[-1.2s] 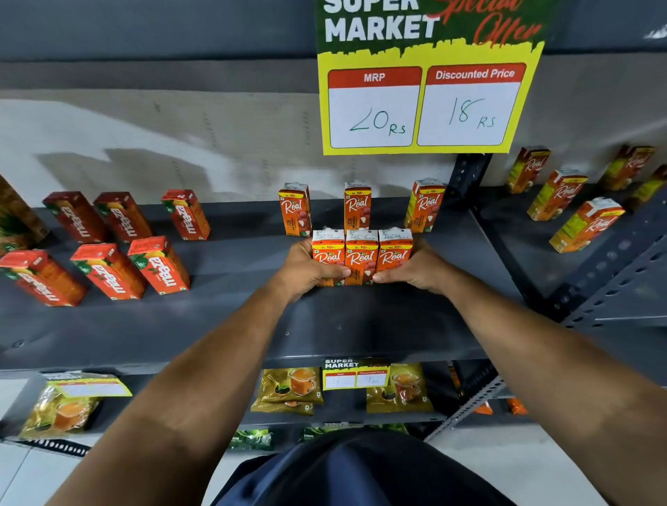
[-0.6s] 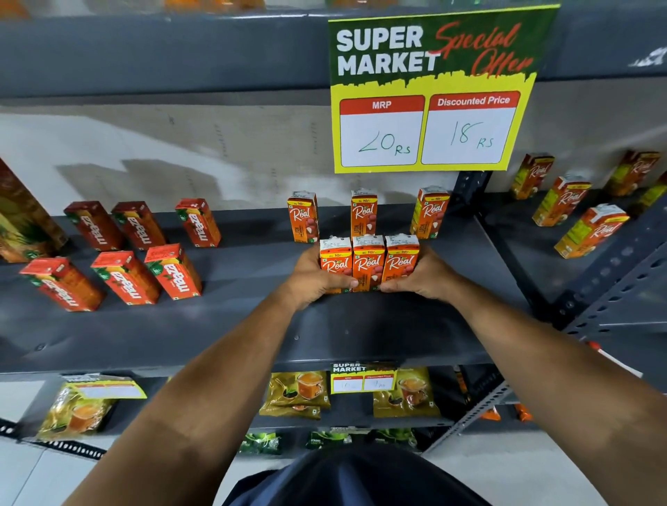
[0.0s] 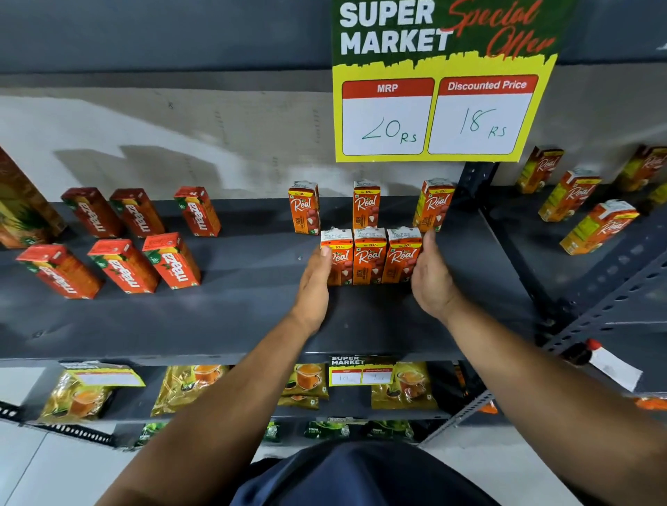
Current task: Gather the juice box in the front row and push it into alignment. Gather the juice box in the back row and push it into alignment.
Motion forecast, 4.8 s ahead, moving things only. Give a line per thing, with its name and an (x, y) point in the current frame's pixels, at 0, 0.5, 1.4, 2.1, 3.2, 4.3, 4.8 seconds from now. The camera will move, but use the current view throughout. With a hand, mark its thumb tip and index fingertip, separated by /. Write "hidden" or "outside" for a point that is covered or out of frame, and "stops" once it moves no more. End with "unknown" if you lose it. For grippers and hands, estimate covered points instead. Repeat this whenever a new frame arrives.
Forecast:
three small Real juice boxes: (370, 257) (372, 260) (390, 296) (390, 301) (400, 303) stops
left hand: (334, 244)/(338, 244) (317, 246)/(346, 245) (339, 302)/(359, 289) (345, 303)/(361, 287) outside (52, 261)/(93, 256) (44, 260)/(93, 258)
right hand: (420, 232)/(393, 230) (425, 233)/(394, 233) (464, 275)/(417, 264) (465, 284)/(417, 271) (206, 260)/(220, 238) (161, 238)/(162, 239) (148, 231)/(167, 234)

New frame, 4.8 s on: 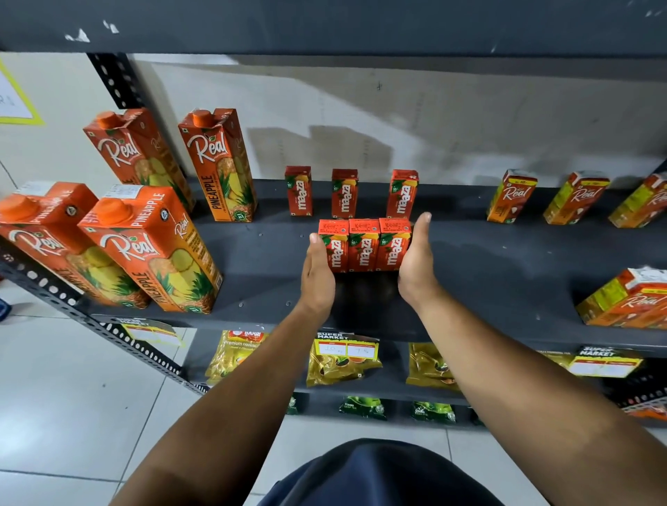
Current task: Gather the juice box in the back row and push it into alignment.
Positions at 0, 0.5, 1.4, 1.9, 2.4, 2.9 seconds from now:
three red Maaza juice boxes: (363, 245) (363, 246) (350, 280) (353, 280) (353, 281) (352, 290)
left hand: (315, 235)/(327, 235) (318, 230)/(333, 233) (295, 273)/(302, 271) (327, 316)/(316, 268) (335, 310)/(330, 275) (333, 319)/(328, 286)
right hand: (417, 213)/(393, 216) (416, 220)/(389, 220) (408, 259)/(373, 256) (368, 315)/(376, 278) (362, 310)/(367, 281) (361, 320)/(366, 290)

